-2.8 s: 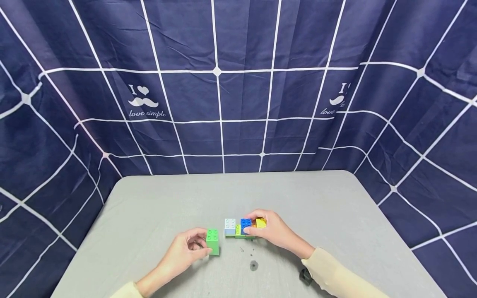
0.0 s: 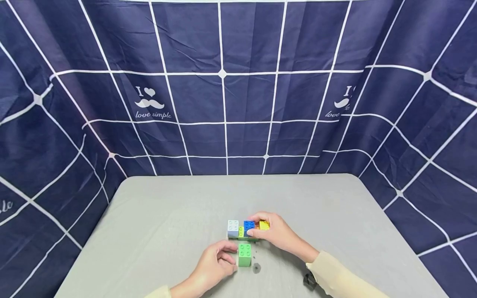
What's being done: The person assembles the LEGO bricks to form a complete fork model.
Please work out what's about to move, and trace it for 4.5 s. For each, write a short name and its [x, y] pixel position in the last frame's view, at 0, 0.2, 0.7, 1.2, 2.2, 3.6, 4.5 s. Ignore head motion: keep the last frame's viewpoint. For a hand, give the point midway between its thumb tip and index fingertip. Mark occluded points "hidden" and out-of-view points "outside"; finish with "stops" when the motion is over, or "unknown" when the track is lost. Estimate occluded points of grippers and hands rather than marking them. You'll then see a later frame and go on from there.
left hand: [243, 262] [236, 257] [234, 237] [242, 236] [245, 234] [243, 236] [249, 249]
right hand: [254, 229] [254, 228] [261, 232] [263, 237] [261, 234] [260, 238] [259, 246]

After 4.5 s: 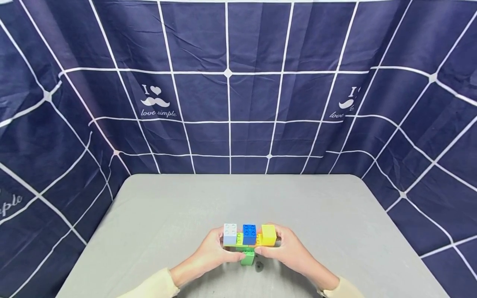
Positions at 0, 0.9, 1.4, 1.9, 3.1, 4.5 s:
left hand: [253, 248] [253, 252] [253, 251] [252, 253] [251, 253] [235, 245]
right hand: [263, 245] [264, 251] [264, 251] [264, 252] [265, 253] [274, 242]

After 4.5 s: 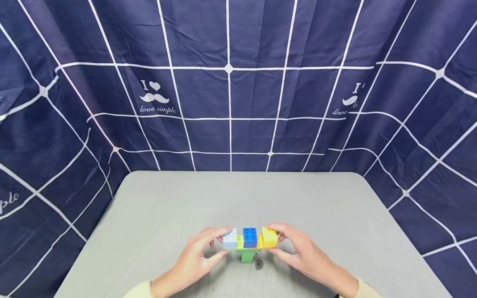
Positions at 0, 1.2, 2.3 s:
multicolored three-pronged LEGO fork head: [250, 240] [244, 226] [241, 227]
left hand: [235, 243] [233, 222] [232, 229]
right hand: [275, 241] [268, 225] [262, 227]

